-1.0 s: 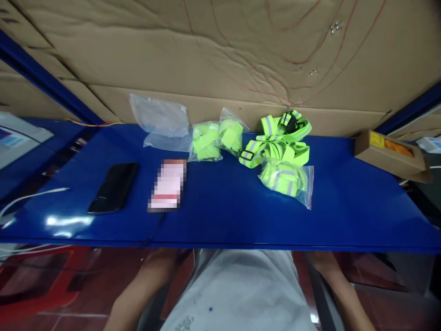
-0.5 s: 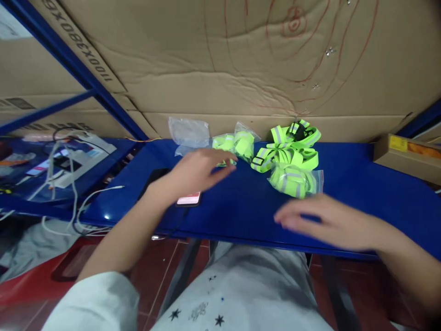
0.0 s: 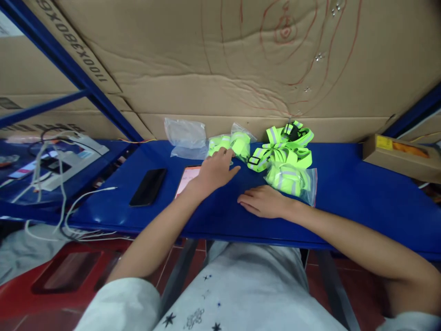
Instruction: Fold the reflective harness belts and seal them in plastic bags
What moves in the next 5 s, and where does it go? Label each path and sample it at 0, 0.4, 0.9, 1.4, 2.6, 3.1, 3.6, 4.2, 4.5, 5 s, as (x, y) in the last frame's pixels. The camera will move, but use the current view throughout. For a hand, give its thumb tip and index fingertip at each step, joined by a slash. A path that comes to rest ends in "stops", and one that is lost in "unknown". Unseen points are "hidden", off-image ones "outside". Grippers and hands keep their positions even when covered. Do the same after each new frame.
bagged neon reflective harness: (289, 180) (289, 180) (289, 180) (289, 180) (289, 180) (289, 180) (289, 180) (281, 179) (280, 182) (338, 143)
left hand: (237, 164)/(234, 156) (245, 160)/(241, 168) (248, 166)/(247, 167) (252, 178)/(251, 177) (253, 182)/(252, 178) (253, 183)/(252, 178) (253, 184)/(252, 179) (253, 184)/(252, 178) (254, 182)/(253, 176) (257, 181)/(256, 177)
right hand: (241, 204)/(241, 204) (242, 202)/(241, 200) (243, 202)/(245, 200) (282, 190)/(282, 164) (284, 192)/(285, 163) (285, 193)/(285, 163) (285, 193)/(285, 163) (285, 194)/(285, 162) (286, 196)/(281, 166) (329, 153)/(355, 138)

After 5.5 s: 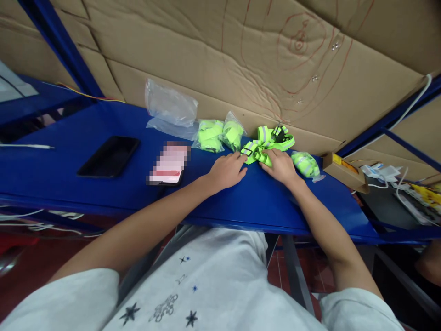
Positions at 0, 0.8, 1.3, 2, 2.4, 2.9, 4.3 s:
neon reflective harness belt: (258, 154) (259, 164) (258, 157) (262, 166) (264, 168) (263, 175) (258, 166)
left hand: (245, 167)/(245, 161) (244, 161)/(250, 153) (243, 137)/(240, 135) (247, 171)/(259, 157) (253, 160)/(259, 153) (249, 170)/(259, 161) (247, 170)/(252, 154)
right hand: (260, 164)/(262, 153) (284, 148)/(283, 144) (258, 170)/(259, 160) (255, 175)/(253, 177) (247, 194)/(245, 167) (264, 165)/(259, 163) (254, 173)/(254, 155)

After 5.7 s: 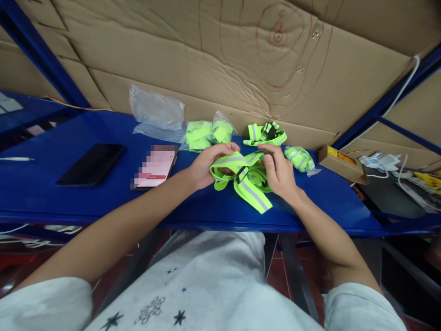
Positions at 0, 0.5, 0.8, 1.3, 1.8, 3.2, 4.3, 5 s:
neon reflective harness belt: (247, 175) (243, 185) (249, 173) (248, 174) (272, 169) (254, 181) (251, 181) (246, 184)
left hand: (237, 154)/(237, 154) (240, 150)/(240, 150) (252, 179)/(251, 145) (247, 154)/(246, 148) (256, 184)/(257, 155) (255, 186)/(248, 166) (243, 168)/(245, 158) (242, 173)/(243, 164)
right hand: (266, 157)/(258, 148) (249, 174)/(250, 156) (249, 174)/(252, 156) (266, 151)/(262, 144) (284, 139)/(265, 148) (286, 132)/(262, 136) (260, 167)/(254, 158) (247, 173)/(242, 151)

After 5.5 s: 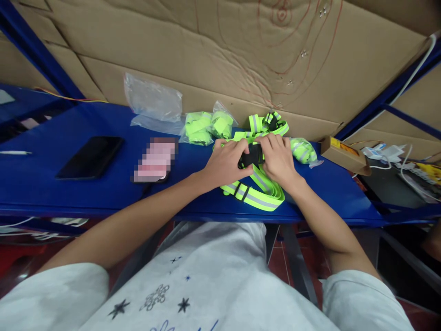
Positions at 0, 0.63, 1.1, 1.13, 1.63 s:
neon reflective harness belt: (255, 177) (255, 164) (240, 118) (242, 115) (232, 133)
left hand: (250, 165)/(247, 156) (208, 77)/(213, 74) outside outside outside/(22, 4)
right hand: (263, 154)/(253, 143) (323, 109)/(318, 109) (370, 124)/(363, 123) (368, 124)/(361, 124) (351, 124)/(349, 128)

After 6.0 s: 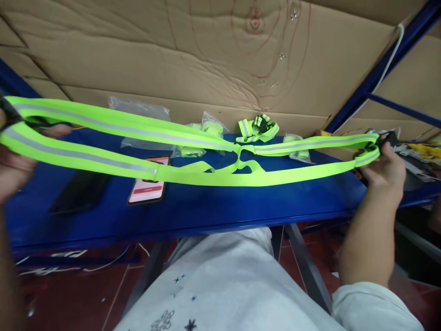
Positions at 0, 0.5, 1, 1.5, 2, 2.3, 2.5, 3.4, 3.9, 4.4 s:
neon reflective harness belt: (236, 160) (242, 180) (243, 183) (239, 190) (243, 181) (246, 162) (242, 158) (240, 128) (236, 126) (234, 130)
right hand: (375, 143)/(377, 144) (380, 162)/(387, 167) (330, 165)/(325, 142) (259, 188)/(238, 164) (254, 155)/(235, 129) (260, 88)/(253, 59) (259, 81)/(256, 38) (248, 65)/(253, 60) (248, 59)/(248, 52) (245, 53)/(247, 71)

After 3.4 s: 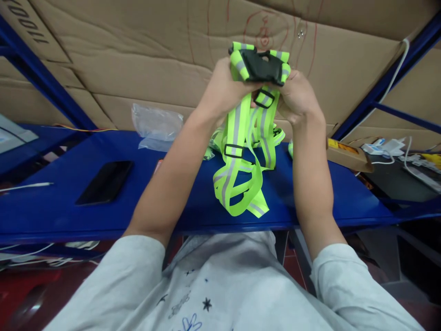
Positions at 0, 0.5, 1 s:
left hand: (274, 77)/(269, 66) (272, 89)/(274, 60) (267, 101)/(262, 82)
right hand: (258, 79)/(263, 74) (258, 75)/(259, 68) (256, 70)/(257, 84)

